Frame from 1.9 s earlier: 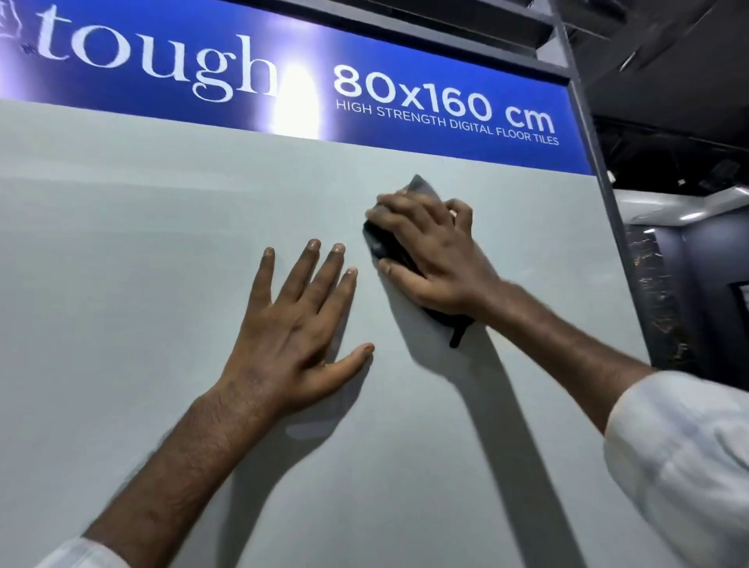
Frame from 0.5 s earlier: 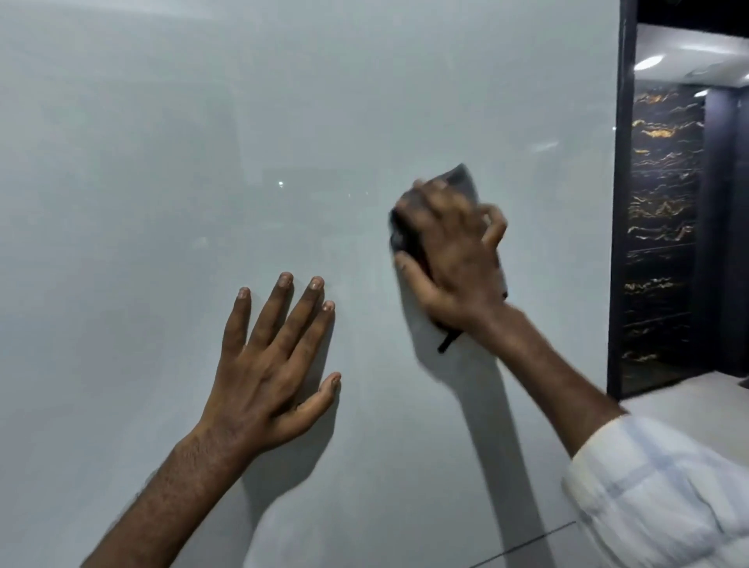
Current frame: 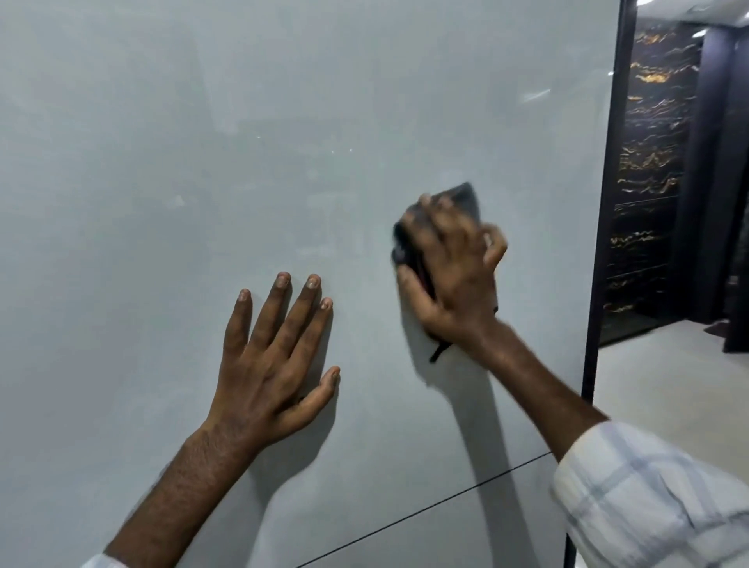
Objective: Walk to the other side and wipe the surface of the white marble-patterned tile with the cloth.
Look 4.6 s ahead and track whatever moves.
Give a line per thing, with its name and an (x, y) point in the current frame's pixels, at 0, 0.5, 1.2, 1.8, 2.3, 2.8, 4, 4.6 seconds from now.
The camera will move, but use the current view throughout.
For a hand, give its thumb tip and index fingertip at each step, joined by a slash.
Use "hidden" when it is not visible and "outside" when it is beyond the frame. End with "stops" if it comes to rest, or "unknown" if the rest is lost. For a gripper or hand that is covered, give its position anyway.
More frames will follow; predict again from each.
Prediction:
folded grey cleaning cloth with black trim: (444, 261) (444, 343) (420, 447) (420, 496) (456, 477) (531, 458) (517, 349) (543, 302)
left hand: (326, 356)/(315, 292) (340, 382)/(331, 320) (350, 418)/(350, 362) (353, 414)/(350, 363) (388, 431)/(387, 379) (401, 418)/(401, 367) (427, 340)/(426, 297) (413, 292)/(402, 241)
right hand: (398, 285)/(400, 234) (408, 348)/(417, 306) (394, 460)/(389, 425) (389, 497)/(402, 455) (421, 470)/(447, 427) (556, 427)/(573, 436) (499, 338)/(511, 304) (522, 283)/(539, 251)

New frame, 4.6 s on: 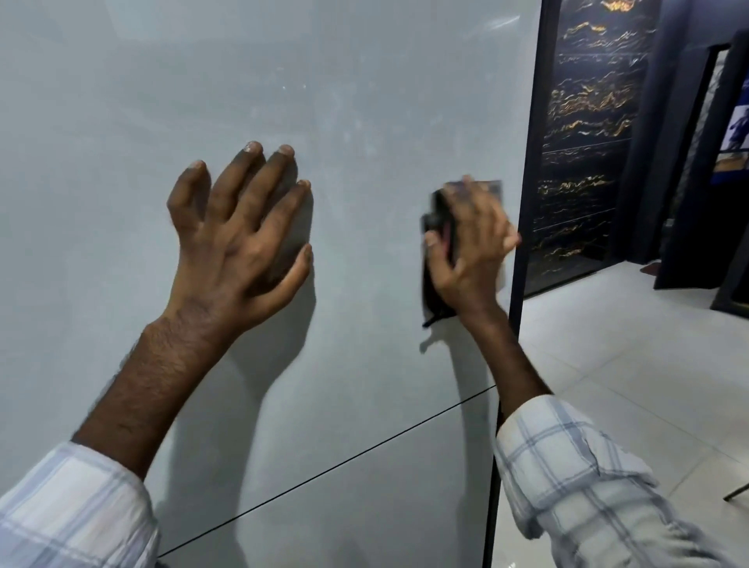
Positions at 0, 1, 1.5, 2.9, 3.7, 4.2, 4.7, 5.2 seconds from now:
folded grey cleaning cloth with black trim: (461, 247) (410, 123) (434, 23) outside outside outside outside outside
left hand: (302, 238)/(285, 176) (260, 103)/outside outside outside outside outside outside outside
right hand: (439, 226)/(459, 190) (380, 126)/(369, 64) outside outside outside outside outside outside

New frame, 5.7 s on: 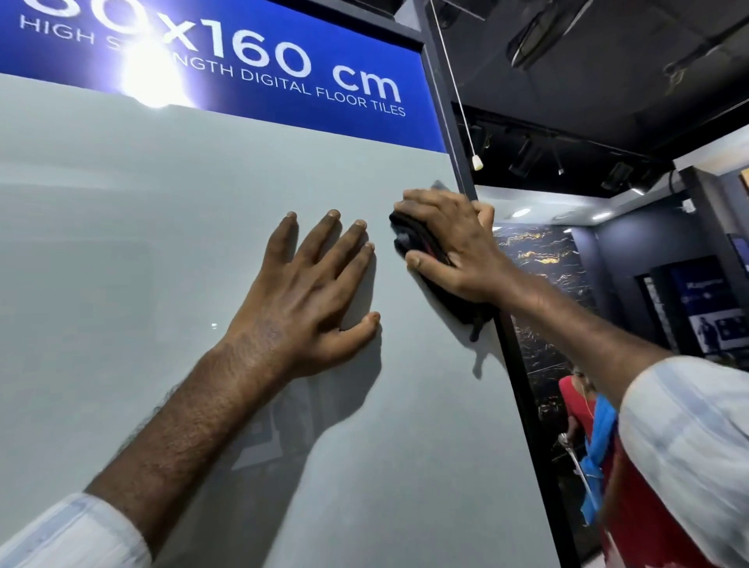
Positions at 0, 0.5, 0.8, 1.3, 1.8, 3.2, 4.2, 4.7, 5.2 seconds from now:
folded grey cleaning cloth with black trim: (445, 255) (440, 376) (470, 284) (488, 338) (503, 440) outside hidden hidden hidden
left hand: (369, 308)/(351, 241) (367, 360)/(355, 293) (354, 381)/(351, 308) (365, 419)/(358, 344) (366, 513)/(366, 417) outside unknown
right hand: (408, 248)/(400, 203) (397, 355)/(400, 297) (442, 250)/(456, 216) (457, 307)/(473, 267) (459, 413)/(462, 356) outside unknown

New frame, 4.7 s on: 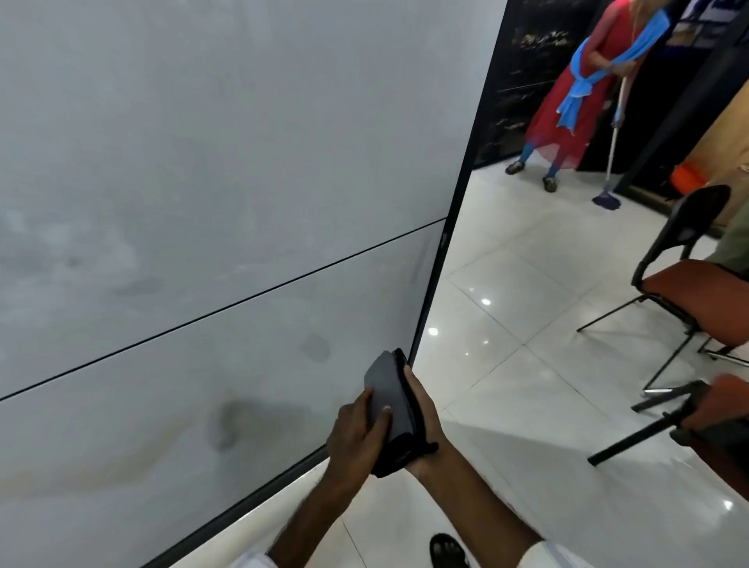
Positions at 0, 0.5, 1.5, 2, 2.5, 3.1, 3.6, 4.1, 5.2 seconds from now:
folded grey cleaning cloth with black trim: (396, 411) (463, 342) (411, 270) (410, 280) (406, 296) (423, 248) (413, 265) (393, 301) (397, 341)
left hand: (392, 401)/(374, 387) (420, 325)/(391, 306) (365, 299)/(360, 274) (367, 300)/(362, 275) (367, 303)/(363, 276) (362, 297)/(359, 271) (361, 298)/(357, 271) (360, 299)/(355, 272) (350, 349)/(350, 332)
right hand: (403, 370)/(376, 382) (481, 303)/(446, 318) (391, 279)/(416, 256) (390, 288)/(412, 264) (386, 306)/(396, 283) (403, 249)/(425, 219) (387, 273)/(408, 241) (376, 311)/(387, 287) (382, 337)/(403, 314)

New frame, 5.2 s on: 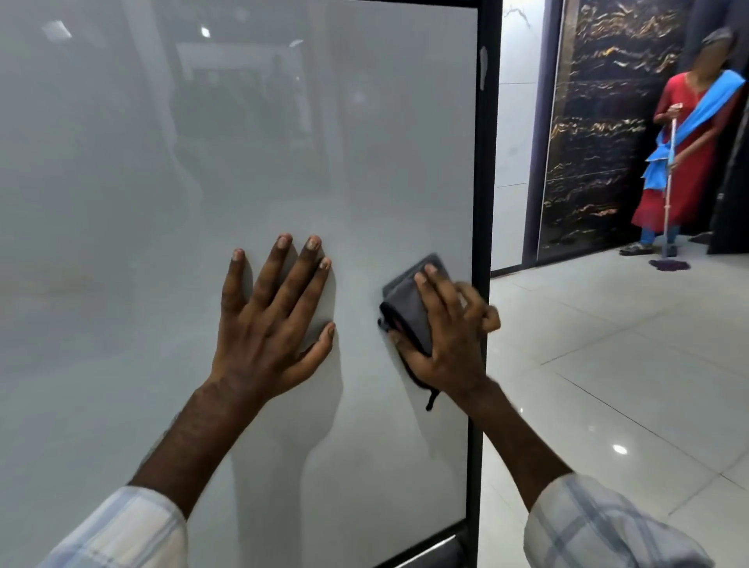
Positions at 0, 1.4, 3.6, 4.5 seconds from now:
folded grey cleaning cloth with black trim: (424, 319) (421, 367) (410, 451) (377, 551)
left hand: (323, 311)/(311, 250) (325, 416)/(322, 368) (327, 447)/(321, 404) (325, 476)/(340, 429)
right hand: (395, 307)/(431, 259) (390, 355)/(432, 327) (403, 417)/(449, 413) (400, 511)/(391, 511)

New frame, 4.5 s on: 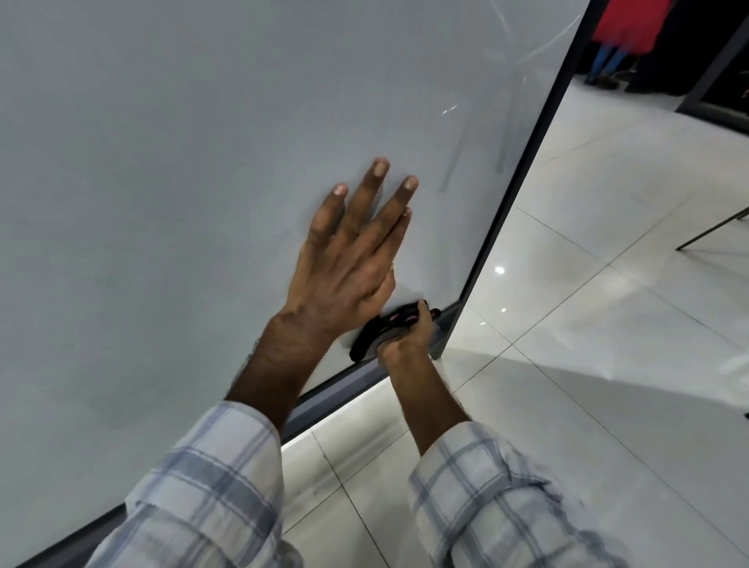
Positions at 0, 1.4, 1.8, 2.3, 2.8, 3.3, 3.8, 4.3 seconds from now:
folded grey cleaning cloth with black trim: (392, 331) outside outside outside outside outside hidden hidden
left hand: (378, 252)/(401, 195) (336, 46)/outside unknown
right hand: (416, 296)/(400, 300) outside outside outside unknown

